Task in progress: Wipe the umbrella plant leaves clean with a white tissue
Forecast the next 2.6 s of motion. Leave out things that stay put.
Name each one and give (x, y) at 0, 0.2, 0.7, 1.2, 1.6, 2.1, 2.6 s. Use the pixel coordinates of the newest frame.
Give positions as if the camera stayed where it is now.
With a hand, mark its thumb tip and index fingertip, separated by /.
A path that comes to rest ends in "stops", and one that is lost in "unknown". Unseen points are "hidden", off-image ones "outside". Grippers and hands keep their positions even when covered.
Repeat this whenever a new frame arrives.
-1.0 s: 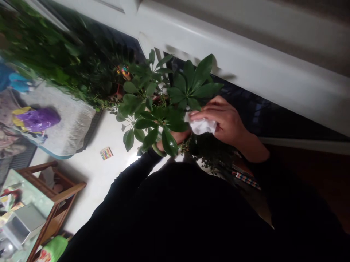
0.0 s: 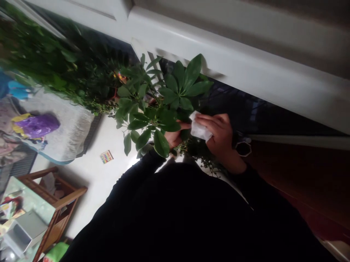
white tissue: (200, 128) (200, 127) (216, 119) (235, 118) (212, 121) (199, 127) (219, 111)
left hand: (197, 121)/(192, 124) (196, 122)/(192, 122) (195, 122)/(189, 124) (194, 122)/(189, 126) (193, 122)/(188, 127) (192, 115)/(190, 123) (191, 116)/(189, 128)
right hand: (207, 128)/(192, 120) (207, 128)/(192, 118) (215, 120)/(206, 116) (232, 117)/(223, 110) (214, 123)/(204, 117) (203, 124)/(192, 119) (223, 112)/(209, 108)

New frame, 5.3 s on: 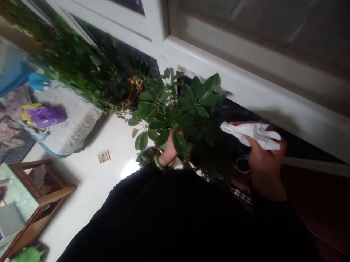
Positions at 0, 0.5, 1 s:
white tissue: hidden (207, 105) (204, 131)

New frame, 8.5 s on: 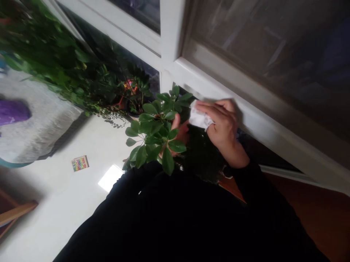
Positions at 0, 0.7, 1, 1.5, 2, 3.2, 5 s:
white tissue: (200, 116) (212, 120) (204, 134) (227, 115) (206, 135) (201, 138) (203, 130)
right hand: (211, 116)/(195, 107) (222, 118)/(203, 111) (211, 129)/(195, 127) (236, 114)/(217, 106) (214, 130)/(197, 126) (205, 132)/(190, 132) (212, 128)/(195, 123)

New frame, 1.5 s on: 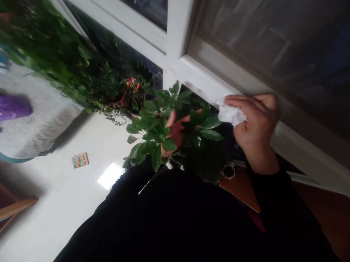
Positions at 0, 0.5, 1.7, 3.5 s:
white tissue: (231, 114) (209, 133) (204, 136) (206, 128)
left hand: (173, 108)/(205, 111) (178, 108)/(197, 107) unknown
right hand: (240, 112)/(222, 104) (217, 128)/(200, 124) (208, 131)/(193, 130) (216, 127)/(198, 121)

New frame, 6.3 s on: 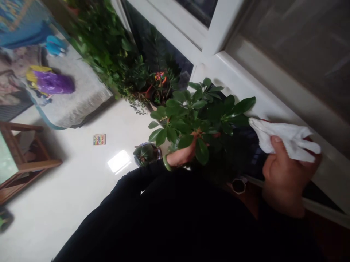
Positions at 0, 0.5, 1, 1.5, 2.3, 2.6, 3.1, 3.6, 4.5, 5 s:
white tissue: (284, 139) (266, 139) (186, 182) (157, 164) (164, 139) (167, 142) (175, 165) (158, 144) (151, 147) (161, 144)
left hand: (209, 133)/(213, 129) (159, 137)/(163, 128) (159, 122)/(173, 121) (163, 133)/(170, 125) (161, 125)/(164, 121) (162, 125)/(166, 117) (159, 123)/(161, 118) (158, 123)/(161, 122) (155, 121)/(160, 121) (155, 117)/(161, 118)
right hand: (264, 134)/(273, 137) (250, 142)/(261, 132) (179, 178)/(171, 172) (164, 162)/(148, 157) (175, 143)/(159, 130) (174, 145)/(164, 133) (175, 166)/(170, 157) (165, 144)/(153, 133) (158, 146)/(146, 135) (155, 145)/(155, 139)

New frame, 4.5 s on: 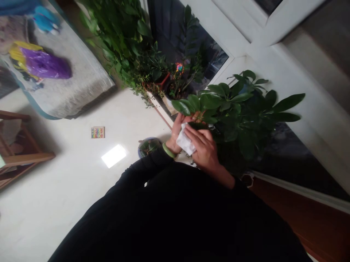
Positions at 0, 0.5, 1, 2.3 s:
white tissue: (186, 140) (210, 136) (222, 123) (211, 126)
left hand: (183, 113)/(193, 113) (187, 108)/(195, 110) (187, 106)/(193, 111) (205, 125)/(201, 115)
right hand: (192, 139)/(182, 127) (203, 137)/(201, 131) (223, 122)/(217, 123) (215, 118)/(218, 116)

